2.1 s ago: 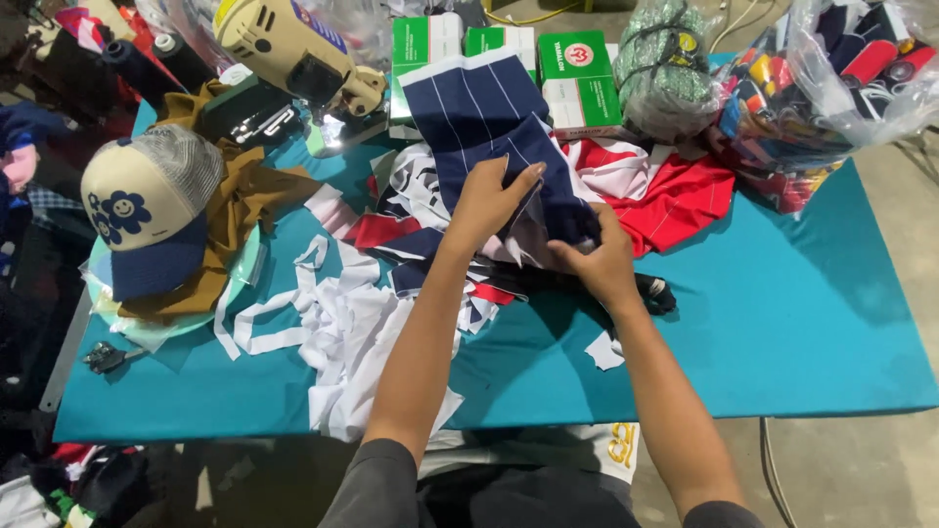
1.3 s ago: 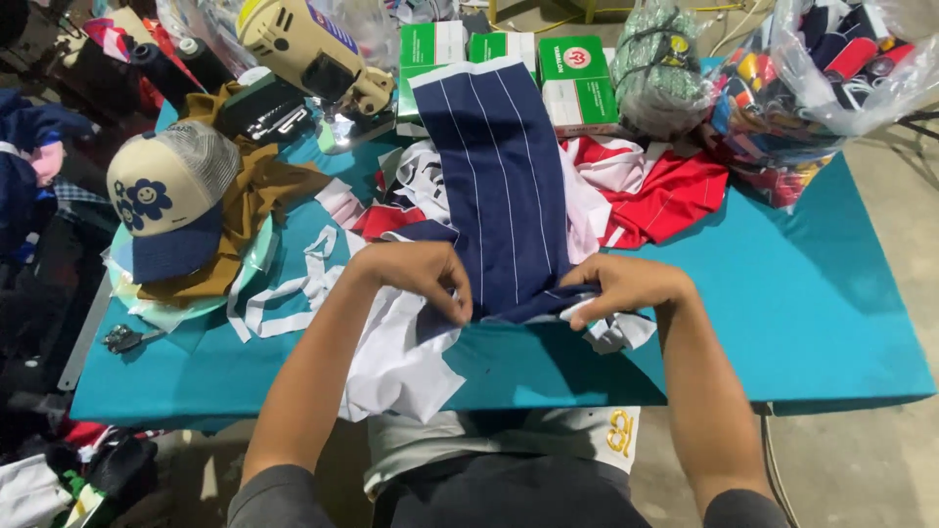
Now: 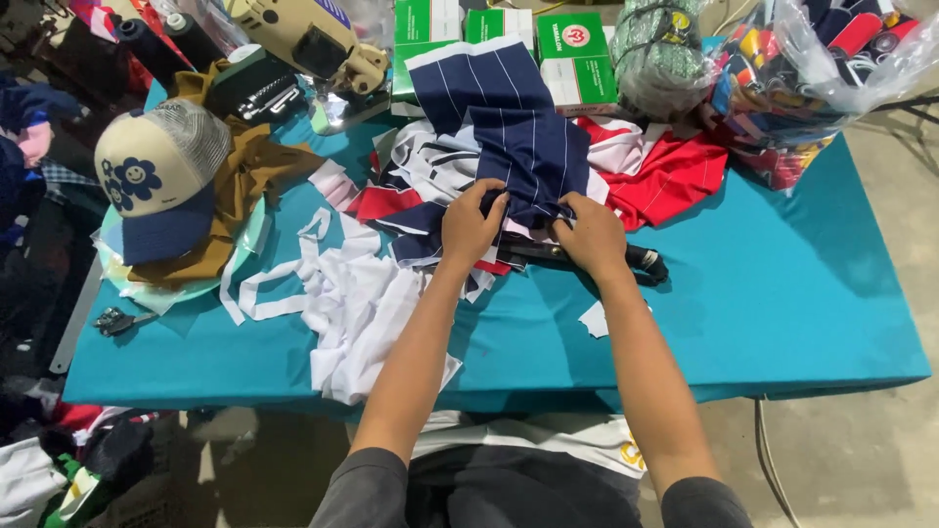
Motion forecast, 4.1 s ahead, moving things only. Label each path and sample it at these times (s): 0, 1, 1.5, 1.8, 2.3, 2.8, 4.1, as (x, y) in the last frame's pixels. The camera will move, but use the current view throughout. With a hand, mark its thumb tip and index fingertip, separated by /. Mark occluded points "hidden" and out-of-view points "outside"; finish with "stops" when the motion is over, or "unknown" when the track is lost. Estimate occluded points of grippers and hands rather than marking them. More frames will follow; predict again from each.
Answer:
navy pinstriped fabric: (511, 144) (507, 128) (506, 131) (501, 123) (516, 127) (510, 131) (507, 134)
left hand: (504, 195)/(504, 186) (504, 182)/(504, 186) (504, 191)/(515, 154) (502, 174)/(509, 148) (497, 174)/(468, 142) (487, 160)/(479, 163) (489, 138)/(483, 158)
right hand: (560, 221)/(559, 204) (581, 213)/(560, 197) (597, 246)/(562, 239) (583, 212)/(577, 209) (579, 238)/(578, 206) (614, 315)/(610, 286) (619, 304)/(619, 255)

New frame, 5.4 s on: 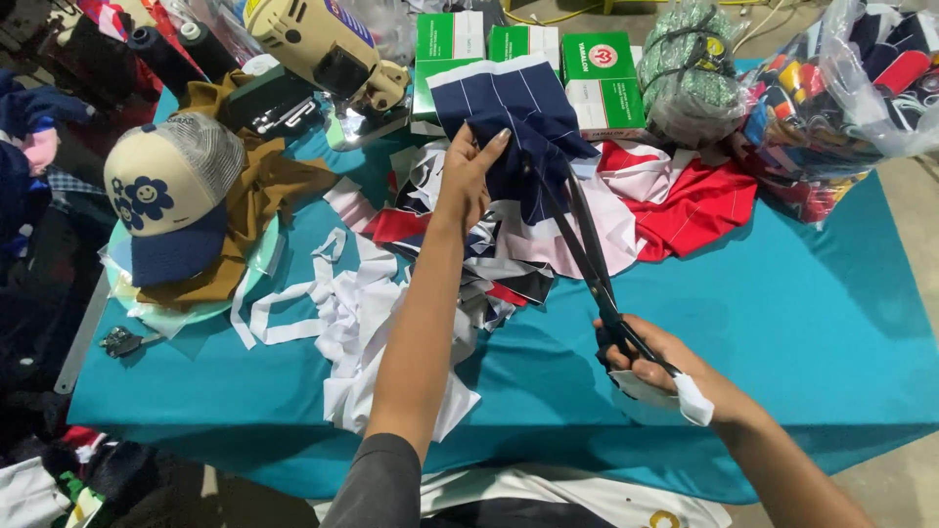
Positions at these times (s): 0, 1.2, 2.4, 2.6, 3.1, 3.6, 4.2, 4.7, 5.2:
large black tailor's scissors: (599, 286) (554, 226) (557, 230) (557, 230) (557, 233) (555, 234) (566, 234) (561, 236) (555, 238)
left hand: (505, 133)/(496, 116) (510, 143)/(515, 153) (492, 137)/(510, 137) (488, 137)/(508, 134) (484, 138)/(504, 136) (480, 134)/(499, 133) (500, 139)/(521, 142) (488, 139)/(510, 142) (481, 141)/(503, 136)
right hand: (627, 356)/(590, 336) (556, 299)/(553, 257) (569, 311)/(557, 259) (569, 309)/(561, 257) (568, 309)/(557, 260) (562, 308)/(555, 265) (571, 310)/(562, 265) (567, 310)/(556, 269) (556, 309)/(552, 275)

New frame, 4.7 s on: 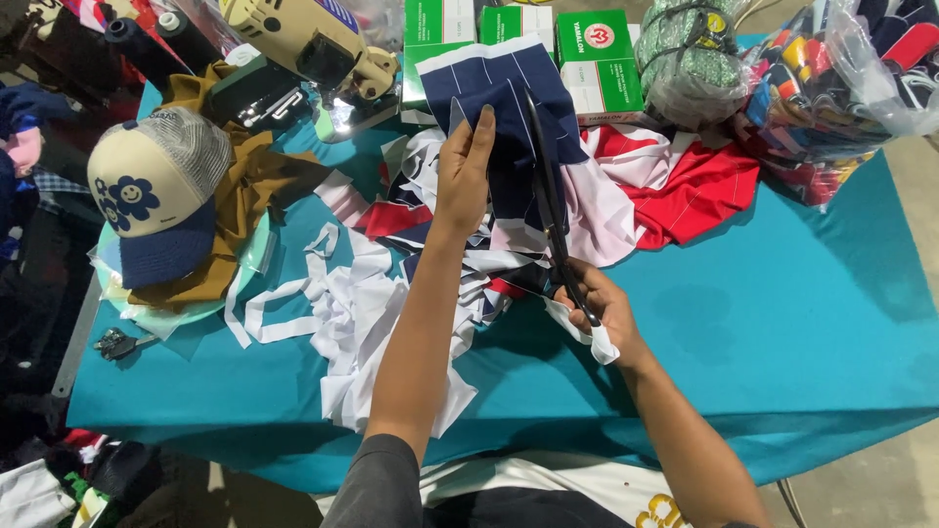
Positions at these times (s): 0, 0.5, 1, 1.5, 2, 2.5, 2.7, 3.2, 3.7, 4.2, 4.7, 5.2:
navy pinstriped fabric: (508, 123) (503, 125) (506, 127) (508, 124) (510, 125) (509, 124) (510, 124) (510, 123) (506, 119) (489, 129) (486, 126) (453, 114)
large black tailor's scissors: (556, 232) (549, 233) (558, 235) (557, 234) (555, 233) (554, 233) (554, 233) (554, 234) (558, 234) (570, 274) (592, 270) (592, 270)
left hand: (478, 130)/(501, 133) (472, 133)/(495, 127) (482, 136)/(505, 142) (495, 124)/(516, 154) (497, 126)/(515, 154) (500, 126)/(517, 153) (499, 126)/(516, 155) (494, 123)/(513, 159) (518, 136)/(527, 152) (415, 127)/(428, 125) (416, 113)/(412, 99) (349, 121)/(354, 83)
right hand: (563, 308)/(552, 264) (552, 306)/(548, 270) (563, 313)/(553, 267) (557, 306)/(554, 268) (551, 307)/(556, 262) (550, 305)/(555, 262) (550, 305)/(554, 262) (547, 305)/(553, 261) (553, 322)/(557, 266) (599, 332)/(598, 290) (632, 273)/(659, 279) (619, 265)/(648, 278)

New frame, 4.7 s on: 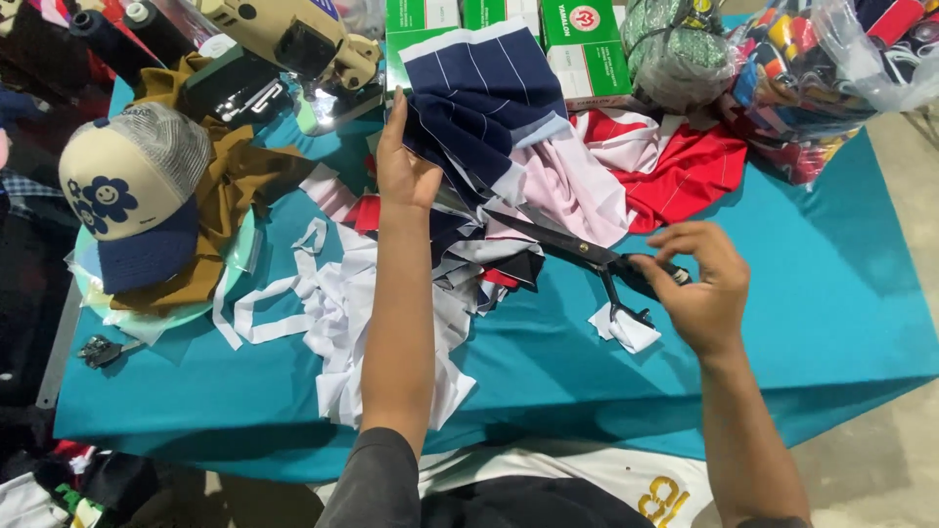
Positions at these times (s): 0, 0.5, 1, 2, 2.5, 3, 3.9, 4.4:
navy pinstriped fabric: (477, 111) (445, 98) (463, 106) (479, 109) (489, 105) (513, 131) (506, 125) (504, 125)
large black tailor's scissors: (591, 255) (591, 255) (591, 255) (586, 264) (622, 240) (615, 260) (587, 271) (572, 271)
left hand: (405, 99)/(399, 85) (338, 107)/(340, 68) (410, 91)/(414, 120) (450, 109)/(457, 124) (511, 141)/(488, 136) (505, 122)/(514, 111) (500, 128)/(506, 115) (518, 138)/(520, 113)
right hand: (630, 255)/(657, 259) (617, 247)/(647, 259) (633, 324)/(640, 287) (623, 293)/(609, 305) (596, 314)/(604, 291) (646, 344)/(592, 298) (620, 360)/(574, 312) (610, 360)/(560, 316)

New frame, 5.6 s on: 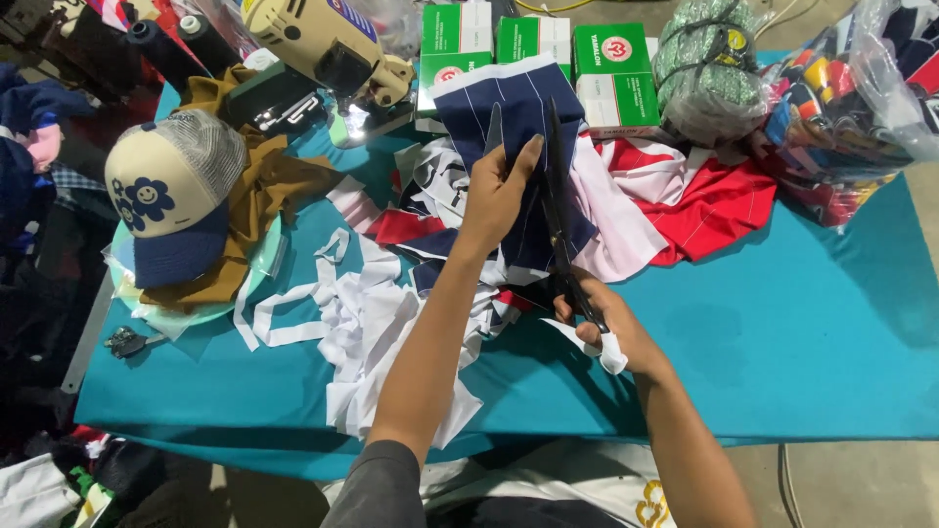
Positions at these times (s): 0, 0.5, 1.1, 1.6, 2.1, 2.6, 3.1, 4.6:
navy pinstriped fabric: (525, 154) (544, 144) (521, 150) (521, 151) (518, 151) (516, 152) (515, 150) (547, 145)
large black tailor's scissors: (559, 246) (579, 242) (548, 249) (550, 250) (549, 252) (549, 252) (550, 253) (576, 249)
left hand: (535, 152)/(539, 178) (556, 159)/(562, 171) (490, 136)/(510, 164) (473, 133)/(497, 149) (468, 132)/(490, 144) (459, 124)/(485, 130) (463, 134)/(485, 135) (552, 160)/(555, 123)
right hand: (569, 328)/(558, 305) (576, 327)/(564, 295) (561, 340)/(543, 294) (561, 339)/(547, 286) (552, 335)/(548, 282) (548, 332)/(546, 281) (545, 329)/(551, 278) (562, 339)/(562, 284)

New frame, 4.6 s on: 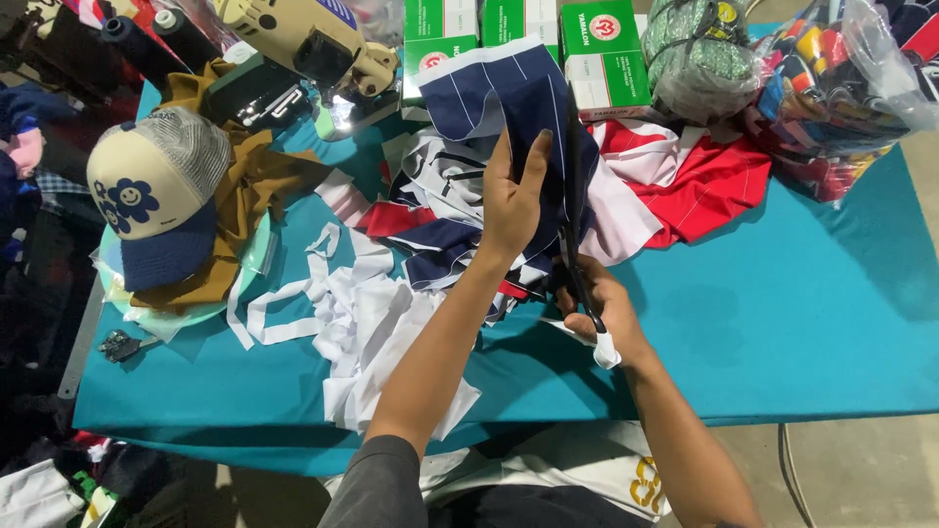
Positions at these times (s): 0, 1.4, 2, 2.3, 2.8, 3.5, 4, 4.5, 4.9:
navy pinstriped fabric: (536, 129) (536, 135) (538, 135) (542, 133) (545, 135) (472, 156) (489, 162) (544, 178) (537, 187)
large black tailor's scissors: (569, 235) (567, 238) (568, 236) (574, 236) (576, 237) (622, 302) (622, 291) stops
left hand: (541, 144)/(543, 106) (519, 142)/(522, 101) (524, 147)/(527, 110) (533, 148)/(538, 109) (533, 147)/(538, 106) (394, 103)/(382, 79) (514, 141)/(482, 94) (541, 201)/(539, 141) (550, 247)/(567, 206)
right hand: (558, 326)/(557, 271) (549, 308)/(557, 267) (550, 311)/(561, 267) (552, 307)/(566, 263) (549, 299)/(566, 265) (650, 373)/(655, 308) (671, 325)/(684, 263) (609, 249)/(598, 244) (604, 257)/(585, 237)

